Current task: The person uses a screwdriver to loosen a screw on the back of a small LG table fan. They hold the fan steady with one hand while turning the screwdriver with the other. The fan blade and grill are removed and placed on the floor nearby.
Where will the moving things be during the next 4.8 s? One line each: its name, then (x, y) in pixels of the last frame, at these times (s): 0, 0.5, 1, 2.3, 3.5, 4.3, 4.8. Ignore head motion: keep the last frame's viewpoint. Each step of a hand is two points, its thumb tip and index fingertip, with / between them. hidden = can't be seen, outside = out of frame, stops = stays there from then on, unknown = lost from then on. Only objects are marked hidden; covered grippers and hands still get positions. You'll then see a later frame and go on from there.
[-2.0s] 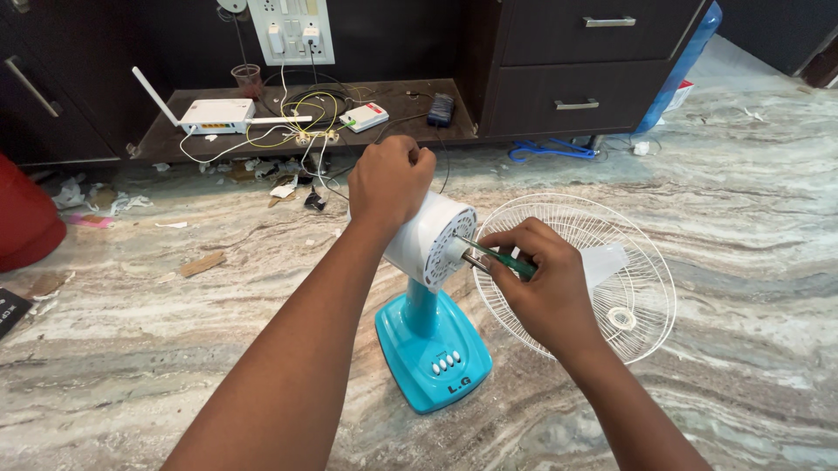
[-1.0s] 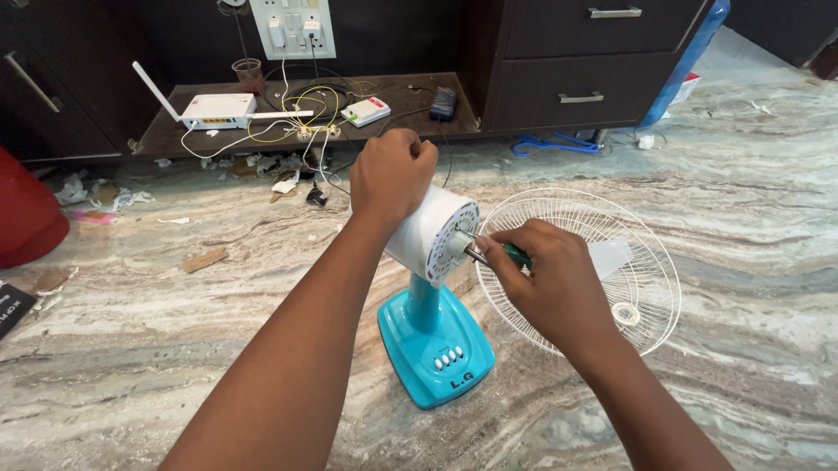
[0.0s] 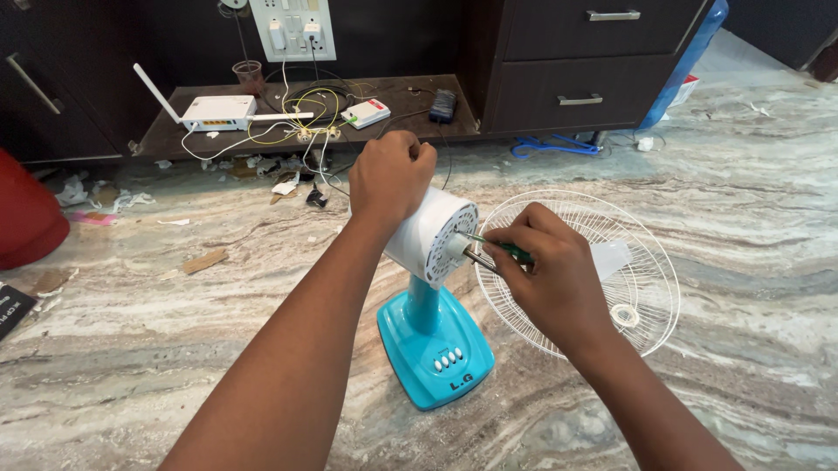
green-handled screwdriver: (504, 249) (502, 248) (498, 253) (463, 252) (512, 257) (503, 263) (507, 264)
left hand: (426, 149)/(420, 164) (427, 150)/(421, 165) (428, 146)/(420, 163) (428, 148)/(423, 164) (439, 163)/(401, 119) (445, 176)/(421, 163) (445, 176)/(422, 164)
right hand: (490, 252)/(488, 238) (488, 247)/(493, 247) (481, 256)/(489, 244) (449, 251)/(472, 235) (517, 265)/(503, 248) (504, 266)/(492, 250) (505, 264)/(492, 250)

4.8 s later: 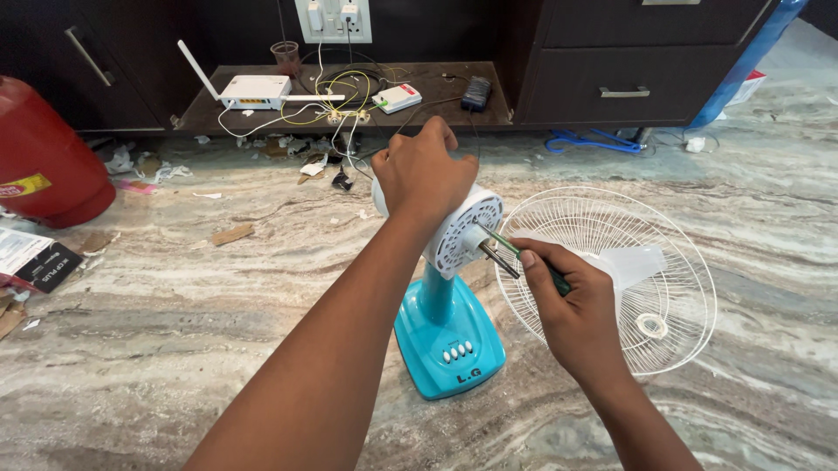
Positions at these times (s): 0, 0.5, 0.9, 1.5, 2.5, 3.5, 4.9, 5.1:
green-handled screwdriver: (526, 258) (519, 248) (519, 259) (538, 260) (541, 266) (509, 258) (513, 217) (514, 223)
left hand: (471, 162)/(448, 149) (471, 164)/(448, 150) (468, 162)/(448, 148) (481, 176)/(464, 156) (481, 176)/(464, 158) (474, 170)/(454, 152) stops
right hand: (524, 257)/(512, 242) (521, 263)/(519, 235) (511, 268)/(512, 244) (530, 260)/(529, 249) (531, 267)/(530, 257) (517, 269)/(508, 260) (480, 231)/(484, 217) (480, 230)/(488, 216)

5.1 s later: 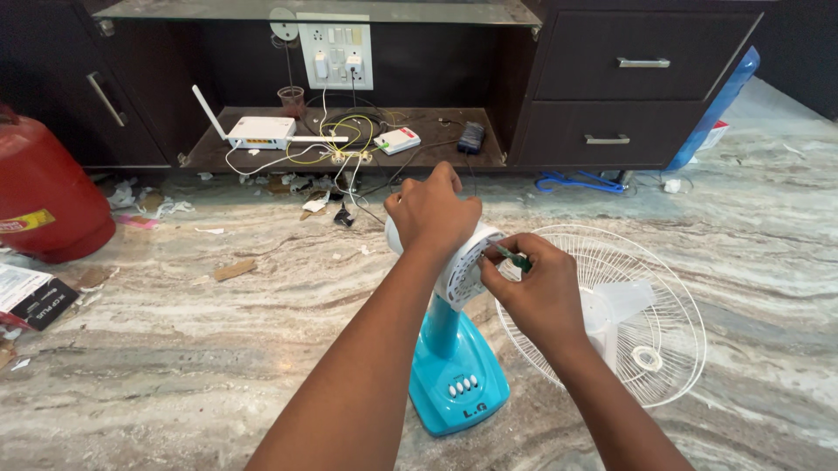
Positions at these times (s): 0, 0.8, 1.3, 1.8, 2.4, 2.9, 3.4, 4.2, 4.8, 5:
green-handled screwdriver: (515, 259) (518, 269) (618, 347) (546, 387) (558, 280) (566, 277) (558, 289) (535, 304) (517, 307) (517, 307)
blue and white table fan body: (450, 292) (451, 291) (454, 289) (460, 290) (453, 274) (475, 271) (474, 271) (445, 309) (439, 306) (439, 305)
white wire fan grill: (601, 315) (601, 315) (601, 315) (601, 315) (703, 308) (617, 304) stops
translucent white fan blade: (592, 309) (592, 309) (592, 309) (592, 309) (681, 302) (603, 301) stops
left hand: (472, 205)/(454, 193) (473, 204)/(455, 192) (471, 183)/(458, 189) (448, 184)/(457, 185) (437, 137)/(449, 134) (471, 127)/(475, 129) (474, 129)/(478, 130) (452, 211)/(448, 207) (441, 216)/(436, 203) (441, 216)/(437, 202)
right hand: (484, 265)/(490, 253) (490, 273)/(507, 267) (592, 351)/(599, 366) (544, 389)/(538, 363) (570, 300)/(568, 298) (583, 278)/(577, 278) (575, 290)/(564, 289) (532, 305)/(524, 296) (517, 310)/(510, 301) (516, 309)/(508, 299)

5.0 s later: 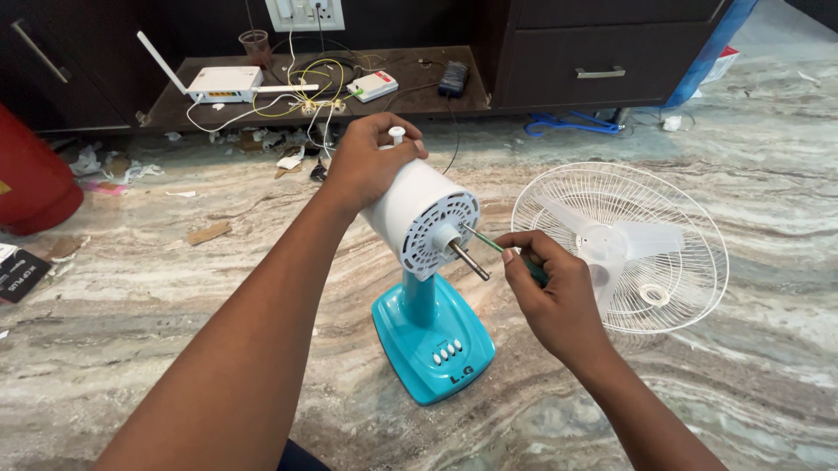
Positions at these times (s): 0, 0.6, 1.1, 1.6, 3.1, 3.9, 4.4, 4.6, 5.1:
green-handled screwdriver: (508, 254) (508, 260) (496, 244) (512, 255) (513, 251) (513, 248) (513, 262) (532, 248) (523, 249)
right hand: (507, 256)/(498, 245) (498, 264)/(492, 249) (500, 265)/(496, 230) (500, 258)/(499, 234) (501, 257)/(501, 238) (506, 257)/(503, 235) (501, 277)/(502, 260) (521, 261)/(518, 262) (513, 256)/(511, 253)

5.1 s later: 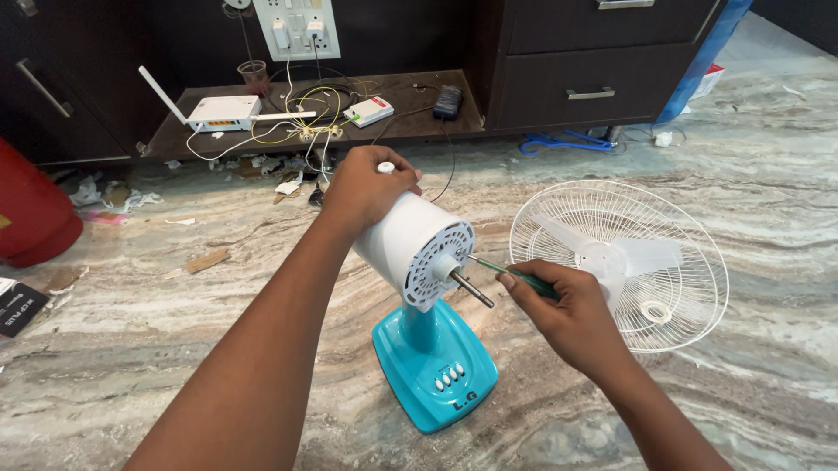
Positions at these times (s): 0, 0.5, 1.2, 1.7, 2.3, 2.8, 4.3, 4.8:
right hand: (507, 284)/(506, 280) (505, 283)/(499, 284) (503, 285)/(503, 265) stops

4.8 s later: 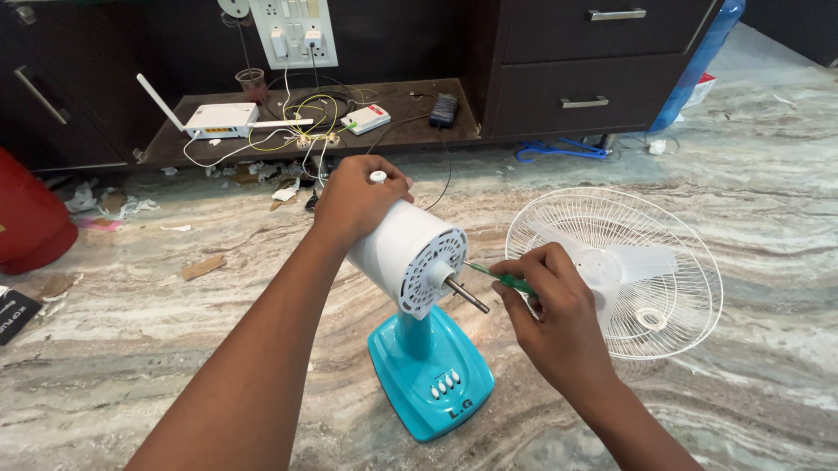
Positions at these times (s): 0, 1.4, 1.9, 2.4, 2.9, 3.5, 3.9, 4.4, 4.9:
left hand: (406, 187)/(402, 186) (461, 199)/(445, 223) stops

